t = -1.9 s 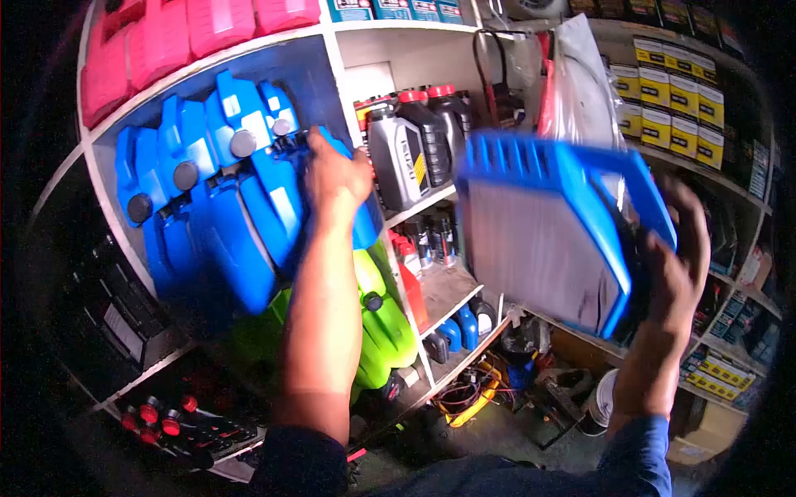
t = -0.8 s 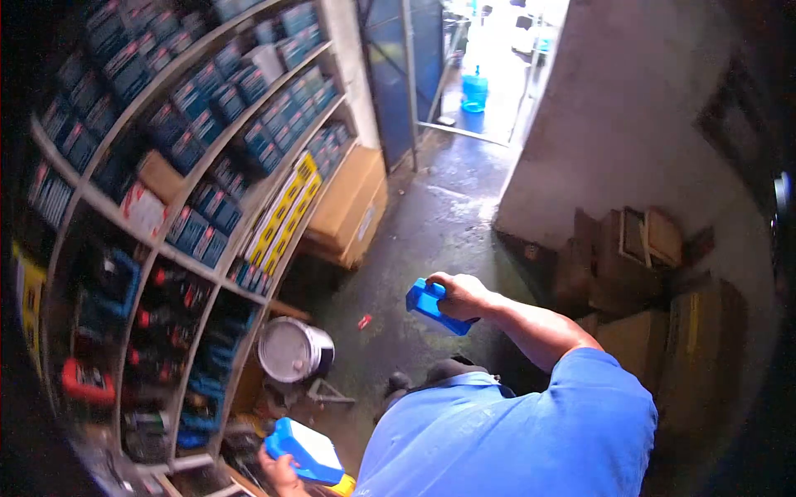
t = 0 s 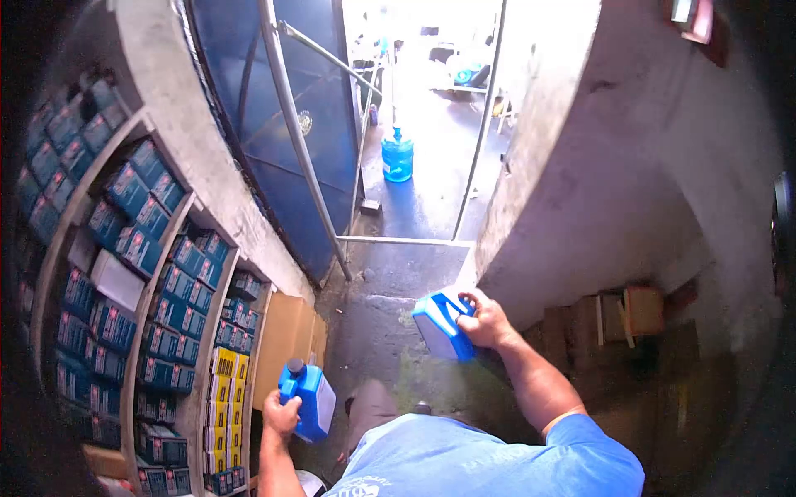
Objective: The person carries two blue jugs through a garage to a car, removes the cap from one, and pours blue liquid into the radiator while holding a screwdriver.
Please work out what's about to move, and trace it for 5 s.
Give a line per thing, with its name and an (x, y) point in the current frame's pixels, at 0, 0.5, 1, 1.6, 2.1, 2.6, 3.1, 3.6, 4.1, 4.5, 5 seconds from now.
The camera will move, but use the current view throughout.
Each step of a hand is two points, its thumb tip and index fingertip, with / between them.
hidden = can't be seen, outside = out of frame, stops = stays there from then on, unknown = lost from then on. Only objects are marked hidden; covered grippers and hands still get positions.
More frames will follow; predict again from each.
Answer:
blue plastic jug: (308, 401) (308, 244) (306, 198) (367, 153) (395, 90) (405, 107) (412, 94) (410, 90) (404, 75) (398, 88) (408, 63)
blue plastic jug: (446, 326) (429, 171) (446, 173) (458, 172) (473, 137) (480, 108) (473, 71) (450, 56) stops
black jug cap: (295, 365) (315, 235) (309, 191) (371, 153) (394, 88) (407, 104) (413, 92) (409, 91) (399, 75) (397, 88) (409, 65)
left hand: (297, 398)/(295, 396) (302, 249)/(297, 249) (297, 200)/(295, 203) (367, 151)/(360, 154) (392, 88)/(388, 89) (405, 103)/(399, 109) (412, 90)/(408, 96) (409, 90)/(410, 91) (401, 74)/(402, 75) (398, 85)/(398, 88) (407, 61)/(406, 64)
right hand: (462, 319)/(463, 297) (436, 160)/(441, 149) (454, 168)/(465, 163) (468, 192)/(477, 195) (482, 157)/(489, 160) (489, 121)/(495, 123) (479, 77)/(484, 77) (453, 51)/(454, 51) (451, 56)/(455, 56) (452, 58)/(456, 59) (452, 67)/(456, 68)

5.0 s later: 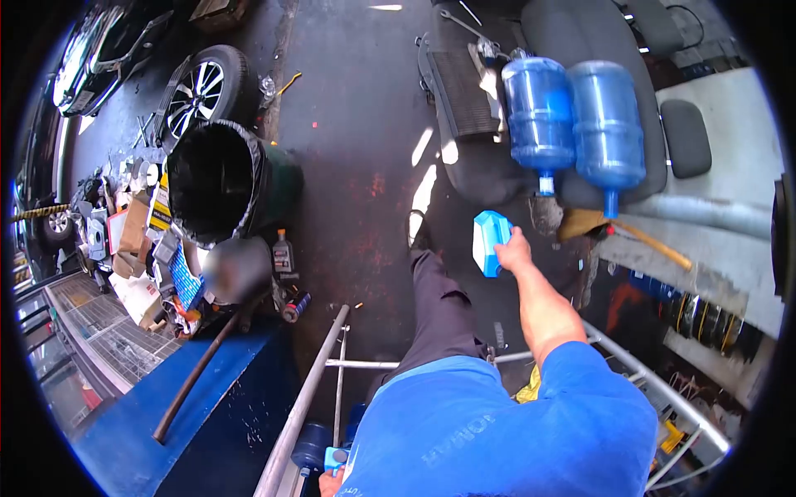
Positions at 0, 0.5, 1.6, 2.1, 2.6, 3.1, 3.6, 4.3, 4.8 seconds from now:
blue plastic jug: (336, 461) (309, 411) (185, 71) (178, 14) (170, 16) outside outside outside outside
blue plastic jug: (491, 242) (479, 152) outside outside outside outside stops
black jug cap: (340, 456) (302, 391) (179, 67) (161, 22) (158, 23) outside outside outside outside
left hand: (332, 461)/(333, 463) (305, 406)/(291, 417) (184, 67)/(184, 77) (170, 17)/(171, 20) (167, 16)/(167, 19) outside outside outside outside
right hand: (498, 246)/(512, 229) (494, 141)/(502, 126) outside outside outside outside outside outside outside

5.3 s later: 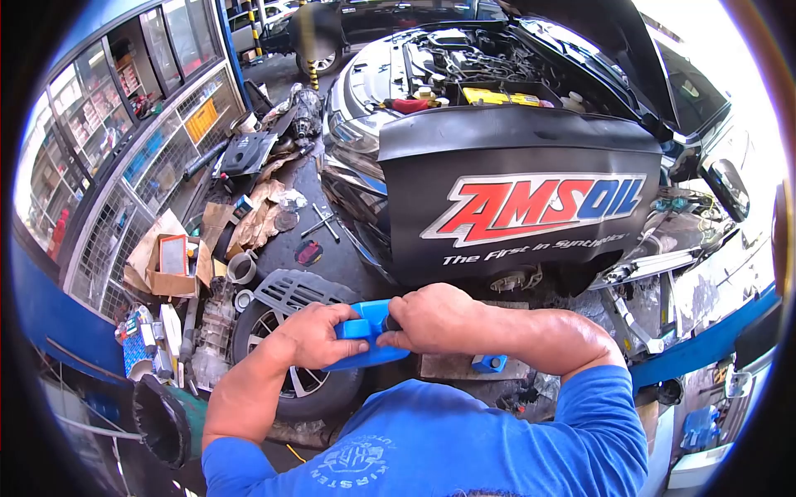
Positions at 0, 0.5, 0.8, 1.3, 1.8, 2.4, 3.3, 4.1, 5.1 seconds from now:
blue plastic jug: (368, 334) (368, 333) (373, 330) (385, 342) (396, 331) (396, 302) (306, 248) (298, 211) (297, 231)
black jug cap: (392, 323) hidden hidden hidden (403, 338) (374, 300) (297, 262) (286, 228) (288, 242)
screwdriver: hidden hidden hidden hidden hidden hidden (376, 80) (289, 160) hidden
left hand: (363, 352)/(357, 331) (368, 342)/(362, 325) (367, 342)/(366, 325) (379, 349)/(373, 330) (405, 355)/(403, 322) (387, 312)/(381, 299) (307, 267)/(301, 259) (295, 232)/(292, 222) (299, 246)/(294, 236)
right hand: (392, 345)/(403, 319) (387, 350)/(391, 316) (412, 339)/(398, 332) (426, 336)/(412, 325) (402, 353)/(402, 331) (406, 261)/(398, 245) (381, 87)/(384, 88) (286, 138)/(285, 150) (385, 95)/(386, 93)

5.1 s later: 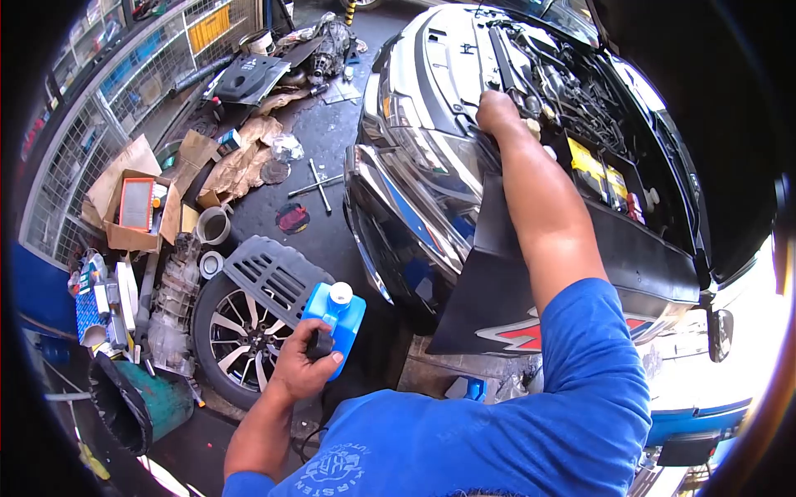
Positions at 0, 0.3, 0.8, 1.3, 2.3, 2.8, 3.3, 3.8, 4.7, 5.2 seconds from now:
blue plastic jug: (333, 326) (341, 324) (392, 346) (434, 406) (446, 421) (435, 417) (443, 418) (442, 421) (443, 415) (433, 398)
black jug cap: (320, 344) (338, 330) (413, 366) (445, 404) (429, 422) (432, 421) (429, 425) (427, 427) (425, 422) (430, 404)
left hand: (338, 358)/(327, 332) (359, 338)/(338, 313) (414, 381)/(411, 352) (414, 397)/(413, 377) (413, 400)/(398, 390) (393, 390)/(377, 394) (395, 398)/(371, 393) (398, 397)/(376, 389) (398, 396)/(378, 388) (406, 390)/(398, 387)
right hand: (485, 111)/(484, 106) (403, 180)/(415, 172) (409, 364)/(405, 350) (443, 402)/(438, 393) (430, 424)/(429, 411) (430, 424)/(428, 410) (430, 427)/(429, 412) (428, 427)/(427, 414) (427, 422)/(426, 409) (431, 404)/(431, 386)

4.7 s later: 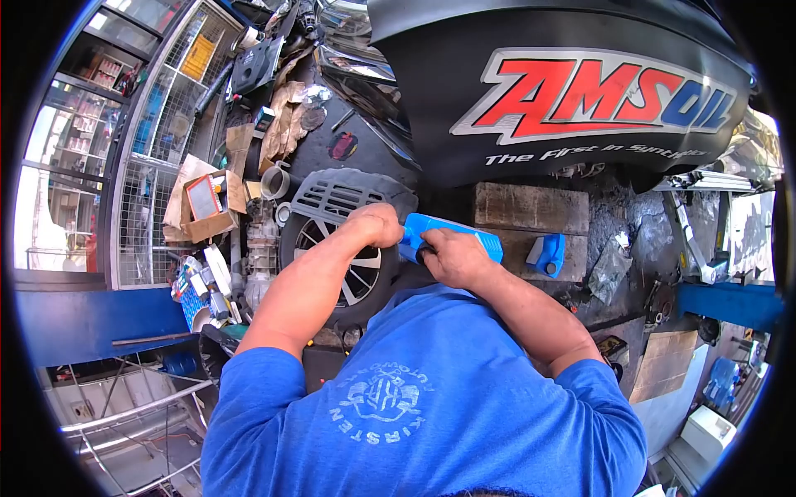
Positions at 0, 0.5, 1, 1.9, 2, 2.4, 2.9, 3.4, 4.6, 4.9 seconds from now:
blue plastic jug: (448, 242) (430, 222) (433, 228) (426, 245) (429, 248) (440, 251) (459, 262) (457, 259) (421, 229) (412, 223)
black jug cap: (427, 253) (429, 230) (430, 239) (437, 256) (440, 258) (455, 261) (492, 282) (502, 284) (437, 234) (426, 226)
left hand: (400, 232)/(384, 231) (388, 214)/(385, 215) (392, 217)/(388, 217) (363, 241)/(359, 234) (383, 242)/(389, 220) (410, 249)/(416, 244) (362, 226)/(364, 213) (395, 252)/(397, 231) (379, 257)/(377, 245) (374, 243)/(373, 232)
right hand: (425, 252)/(427, 238) (424, 228)/(426, 209) (426, 237)/(425, 217) (436, 258)/(424, 232) (439, 259)/(427, 236) (450, 266)/(439, 244) (490, 283)/(472, 258) (504, 288)/(479, 257) (434, 234)/(424, 217) (425, 226)/(415, 212)

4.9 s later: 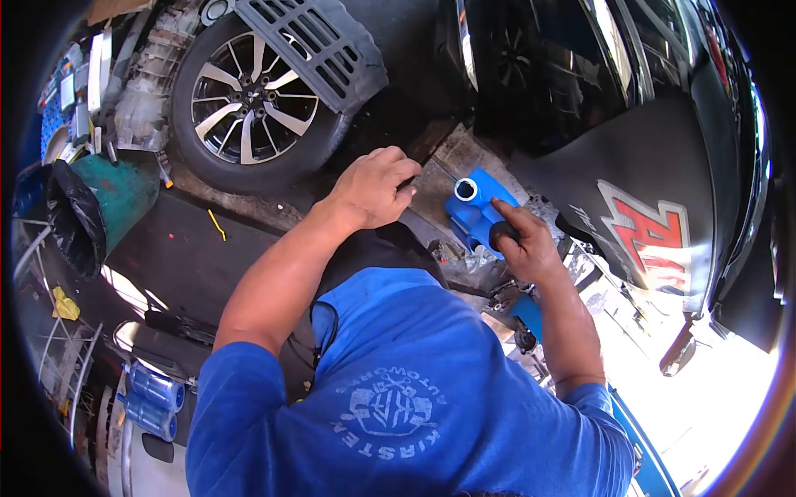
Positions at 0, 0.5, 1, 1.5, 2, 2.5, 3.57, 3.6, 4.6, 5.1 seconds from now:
blue plastic jug: (483, 210) (488, 209) (483, 216) (476, 226) (488, 243) (495, 236) (379, 264) (390, 265) (435, 299) (431, 304)
black jug cap: (504, 235) (516, 244) (522, 261) (513, 274) (508, 281) (519, 276) hidden hidden hidden hidden
left hand: (410, 189)/(415, 171) (419, 194)/(426, 175) (422, 211)/(426, 193) (417, 222)/(425, 203) (425, 234)/(432, 205) (429, 256)/(428, 226) (397, 279)/(406, 262) (397, 280)/(408, 261) (425, 295)/(428, 293) (429, 303)/(428, 298)
right hand: (501, 233)/(496, 201) (517, 244)/(505, 209) (521, 260)/(512, 226) (511, 274)/(504, 238) (505, 282)/(501, 244) (515, 281)/(518, 237) (394, 294)/(400, 272) (395, 294)/(402, 273) (406, 332)/(420, 299) (447, 322)/(450, 309)

